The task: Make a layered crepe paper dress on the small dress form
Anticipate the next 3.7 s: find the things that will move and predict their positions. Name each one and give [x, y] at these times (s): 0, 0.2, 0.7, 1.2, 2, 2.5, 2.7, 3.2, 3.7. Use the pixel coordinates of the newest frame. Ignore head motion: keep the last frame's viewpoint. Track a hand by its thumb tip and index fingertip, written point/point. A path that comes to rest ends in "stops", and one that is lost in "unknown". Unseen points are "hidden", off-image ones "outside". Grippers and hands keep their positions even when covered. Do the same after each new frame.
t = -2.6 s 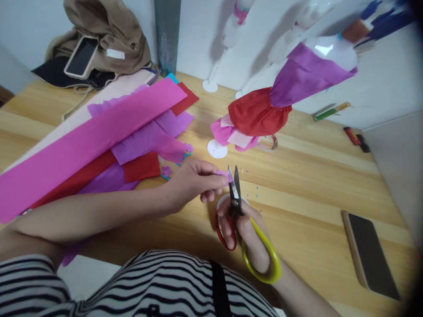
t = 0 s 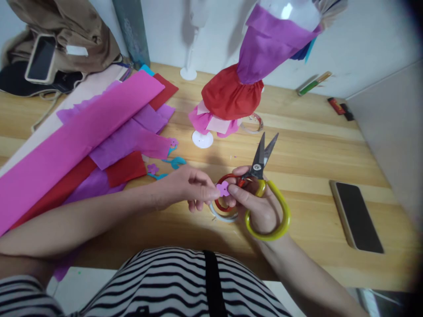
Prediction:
scissors with yellow and red handles: [255, 180] [251, 181] [247, 183] [237, 189] hidden hidden hidden [220, 204] [221, 204]
small purple paper flower: [223, 188] [220, 192] [216, 193] [213, 182] [209, 176] stops
left hand: [227, 195]/[215, 200] [221, 197]/[213, 199] [214, 193]/[210, 198] [221, 187]/[208, 194] [210, 184]/[200, 189] [208, 185]/[201, 191] stops
right hand: [227, 184]/[234, 174] [225, 187]/[231, 176] [219, 189]/[228, 178] [231, 194]/[221, 186] unknown

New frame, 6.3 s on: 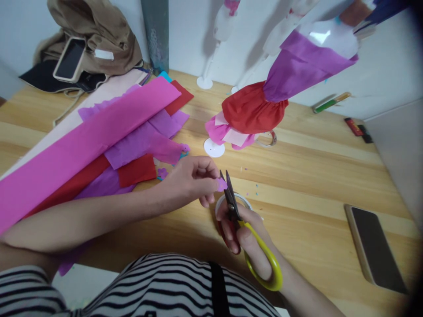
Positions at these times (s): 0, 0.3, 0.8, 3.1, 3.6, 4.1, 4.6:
left hand: [223, 187]/[218, 185] [228, 189]/[220, 192] [224, 193]/[218, 195] [219, 185]/[216, 192] [220, 182]/[215, 190] [221, 186]/[217, 193] [221, 194]/[218, 197]
right hand: [241, 229]/[222, 227] [238, 229]/[218, 222] [240, 230]/[212, 217] [236, 229]/[215, 222] stops

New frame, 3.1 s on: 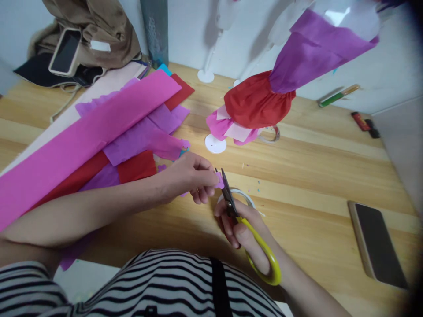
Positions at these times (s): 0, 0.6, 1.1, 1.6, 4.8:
left hand: [220, 181]/[217, 189] [221, 178]/[216, 187] [222, 182]/[218, 190] [222, 191]/[220, 194] [226, 188]/[221, 189]

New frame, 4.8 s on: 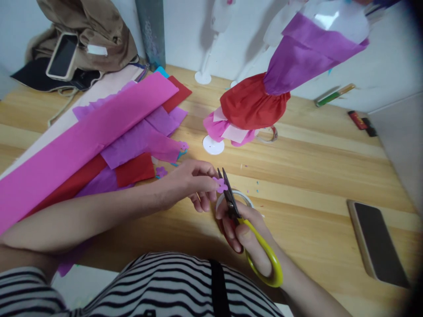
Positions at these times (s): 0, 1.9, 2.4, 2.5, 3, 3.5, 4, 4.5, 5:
small purple paper flower: [221, 185] [218, 187] [218, 187] [217, 187] [217, 186] [216, 184] [215, 180] [219, 178] [217, 177]
left hand: [223, 190]/[219, 191] [220, 186]/[214, 194] [218, 187]/[214, 194] [218, 187]/[214, 194] [219, 187]/[214, 193] [217, 185]/[213, 188] [216, 180]/[211, 184] [225, 179]/[214, 187] [217, 180]/[211, 183]

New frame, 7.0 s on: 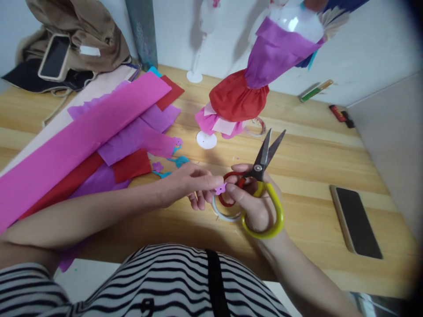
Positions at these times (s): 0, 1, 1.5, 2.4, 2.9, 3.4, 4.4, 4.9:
scissors with yellow and red handles: [255, 180] [227, 197] [225, 200] stops
small purple paper flower: [220, 188] [212, 168] [213, 172] [213, 174] [212, 174] [214, 176] [216, 180] [215, 180]
left hand: [232, 183]/[215, 197] [215, 170]/[206, 181] [218, 171]/[210, 183] [216, 176]/[211, 186] [217, 175]/[209, 184] [215, 180]/[210, 187] [218, 185]/[210, 195] [219, 187]/[210, 195]
right hand: [227, 183]/[235, 169] [232, 201]/[206, 193] [227, 204]/[203, 191] [225, 206]/[200, 192] [225, 206]/[200, 194] [227, 205]/[201, 194] [228, 208]/[205, 203] [228, 208]/[204, 206]

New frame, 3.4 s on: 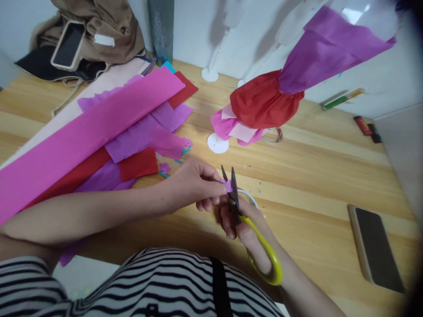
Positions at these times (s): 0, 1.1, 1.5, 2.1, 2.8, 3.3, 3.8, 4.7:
left hand: [228, 190]/[222, 198] [230, 196]/[221, 206] [231, 197]/[221, 207] [231, 196]/[220, 204] [232, 185]/[225, 196] [230, 188]/[222, 196] [231, 192]/[225, 199] [230, 194]/[224, 200]
right hand: [243, 223]/[210, 203] [243, 226]/[213, 213] [245, 227]/[212, 216] [244, 226]/[212, 211] [246, 219]/[217, 210] [247, 223]/[213, 205] stops

